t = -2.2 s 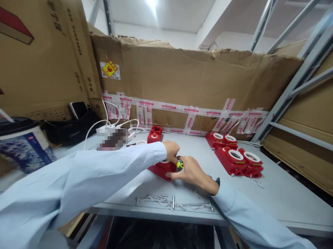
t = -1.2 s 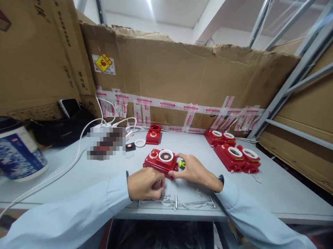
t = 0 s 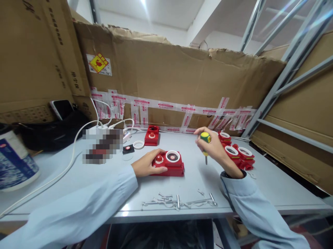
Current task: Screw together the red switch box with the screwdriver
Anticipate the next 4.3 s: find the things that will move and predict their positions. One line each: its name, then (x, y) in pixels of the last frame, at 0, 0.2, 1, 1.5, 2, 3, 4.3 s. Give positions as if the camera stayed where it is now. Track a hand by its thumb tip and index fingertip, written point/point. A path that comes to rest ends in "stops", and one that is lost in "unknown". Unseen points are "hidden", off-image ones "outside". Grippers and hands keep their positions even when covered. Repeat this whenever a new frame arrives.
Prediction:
green and yellow screwdriver: (206, 142) (198, 142) (174, 147) (168, 147) (167, 148) (168, 153) (165, 149)
red switch box cover: (168, 162) (171, 163) (174, 165) stops
red switch box base: (170, 172) (173, 173) (178, 174) stops
black square switch knob: (173, 157) (177, 158) hidden hidden (181, 158) stops
white threaded ring: (173, 156) (176, 157) hidden hidden (181, 158) stops
left hand: (166, 169)/(167, 154) (166, 174)/(167, 150) (171, 176)/(173, 157) stops
right hand: (197, 140)/(196, 134) (197, 127)/(196, 125) (169, 133)/(174, 138) (159, 142)/(166, 138) (161, 141)/(164, 142) (166, 147)/(160, 138) (170, 149)/(154, 142)

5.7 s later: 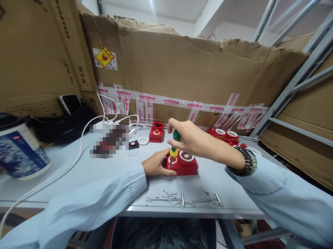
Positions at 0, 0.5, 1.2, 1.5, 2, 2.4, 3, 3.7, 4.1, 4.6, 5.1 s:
green and yellow screwdriver: (175, 147) (174, 144) (178, 144) (179, 145) (177, 139) (196, 124) (197, 137) (198, 137) (198, 137) (199, 136) (190, 132)
left hand: (176, 174)/(177, 157) (176, 174)/(178, 155) (174, 174)/(176, 150) (171, 168)/(170, 166) (175, 166)/(167, 165) (175, 162)/(171, 165) (176, 167)/(169, 164) (174, 164)/(171, 163) (174, 195)/(172, 192) (165, 190)/(170, 192) (170, 168)/(168, 144)
right hand: (171, 142)/(171, 135) (176, 145)/(170, 135) (175, 143)/(171, 128) (179, 152)/(170, 130) (179, 143)/(168, 122) (195, 127)/(202, 105) (199, 134)/(205, 124) (199, 134)/(206, 125) (199, 134)/(206, 125) (199, 134)/(206, 125) (188, 128)/(193, 119)

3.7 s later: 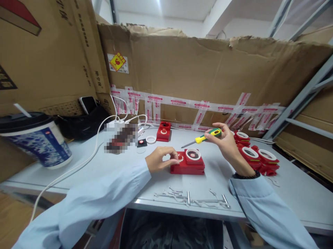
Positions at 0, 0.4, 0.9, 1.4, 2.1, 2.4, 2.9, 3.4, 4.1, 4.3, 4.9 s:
green and yellow screwdriver: (205, 137) (205, 137) (206, 136) (196, 131) (186, 134) (184, 134) (185, 133) (186, 134) (177, 135) (176, 135) (179, 138)
left hand: (180, 162)/(177, 162) (180, 193)/(178, 190) (171, 187)/(176, 190) (176, 166)/(175, 143) (179, 171)/(177, 153) (179, 172)/(177, 155) (179, 172)/(177, 156) (178, 172)/(177, 154) (178, 172)/(176, 158) stops
right hand: (206, 134)/(214, 126) (206, 134)/(214, 126) (206, 134)/(214, 125) (195, 128)/(200, 119) (183, 128)/(186, 123) (181, 129)/(182, 122) (183, 128)/(185, 123) (184, 128)/(186, 124) (169, 128)/(176, 126) (168, 124)/(177, 125) (172, 124)/(181, 127)

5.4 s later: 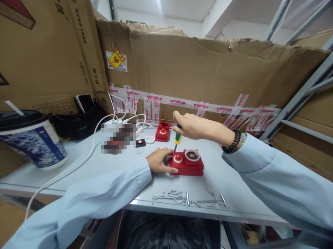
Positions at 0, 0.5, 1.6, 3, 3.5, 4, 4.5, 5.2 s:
left hand: (178, 173)/(174, 157) (178, 173)/(175, 155) (178, 172)/(175, 153) (179, 143)/(181, 140) (182, 140)/(179, 139) (181, 142)/(176, 134) (180, 141)/(179, 138) (175, 152)/(176, 152)
right hand: (175, 128)/(177, 124) (176, 131)/(174, 122) (177, 128)/(179, 116) (175, 136)/(169, 117) (172, 132)/(172, 122) (176, 131)/(173, 125) (175, 132)/(174, 123) (179, 134)/(172, 117)

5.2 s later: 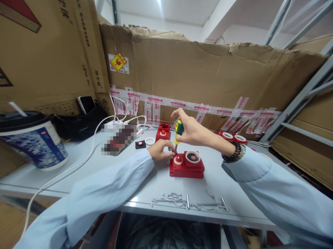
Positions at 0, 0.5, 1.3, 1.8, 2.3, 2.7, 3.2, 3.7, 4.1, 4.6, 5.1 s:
green and yellow screwdriver: (178, 134) (187, 121) (216, 142) (204, 153) (210, 150) (226, 145) (223, 145) (221, 145) (221, 145) (215, 145) (208, 156)
red switch box cover: (187, 163) (187, 163) (187, 163) (187, 161) (189, 157) (206, 133) (203, 135) (202, 136) (201, 137) (195, 141) (185, 150)
black square switch knob: (193, 158) (193, 158) (193, 158) (193, 158) (193, 159) (193, 161) (167, 140) (138, 140) (139, 141) (141, 142) (143, 145)
white threaded ring: (193, 157) (193, 157) (193, 157) (193, 156) (196, 151) (212, 131) (209, 132) (207, 133) (207, 134) (201, 139) (187, 149)
left hand: (175, 154)/(175, 154) (175, 147)/(174, 147) (175, 180)/(174, 183) (186, 176)/(188, 150) (186, 168)/(186, 143) (194, 169)/(198, 155) (169, 144)/(170, 138) (141, 139)/(142, 139) (148, 154)/(149, 152) (150, 153)/(150, 152) (190, 161)/(193, 140)
right hand: (179, 137)/(172, 119) (186, 124)/(188, 101) (205, 140)/(206, 134) (199, 173)/(192, 147) (202, 165)/(196, 146) (211, 139)/(213, 132) (208, 141)/(210, 133) (206, 142)/(208, 134) (206, 142)/(208, 134) (202, 150)/(202, 137) (193, 159)/(196, 141)

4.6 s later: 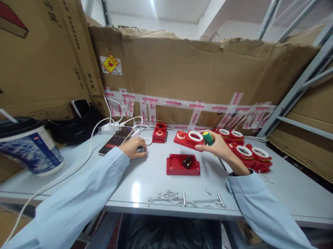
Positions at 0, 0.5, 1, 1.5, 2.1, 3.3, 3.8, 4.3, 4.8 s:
green and yellow screwdriver: (210, 141) (202, 153) (203, 158) (203, 160) (193, 167) (199, 159) (199, 160) stops
red switch box cover: (190, 139) (179, 148) (189, 153) (190, 158) (183, 148) (186, 150) (186, 151) (184, 153) (184, 154)
white threaded ring: (196, 136) (181, 147) (180, 149) (181, 153) (173, 149) (179, 145) (178, 147) stops
left hand: (147, 153)/(147, 152) (185, 158)/(187, 138) (184, 164)/(184, 140) (182, 163)/(185, 142) (177, 138)/(175, 153) (175, 154)/(181, 141) (175, 158)/(181, 140) (174, 148)/(176, 141) (177, 157)/(177, 142)
right hand: (197, 147)/(197, 134) (188, 157)/(190, 138) (187, 165)/(190, 134) (189, 167)/(189, 138) (190, 157)/(178, 158) (188, 157)/(190, 139) (187, 158)/(188, 140) (186, 160)/(186, 142) (186, 162)/(188, 142)

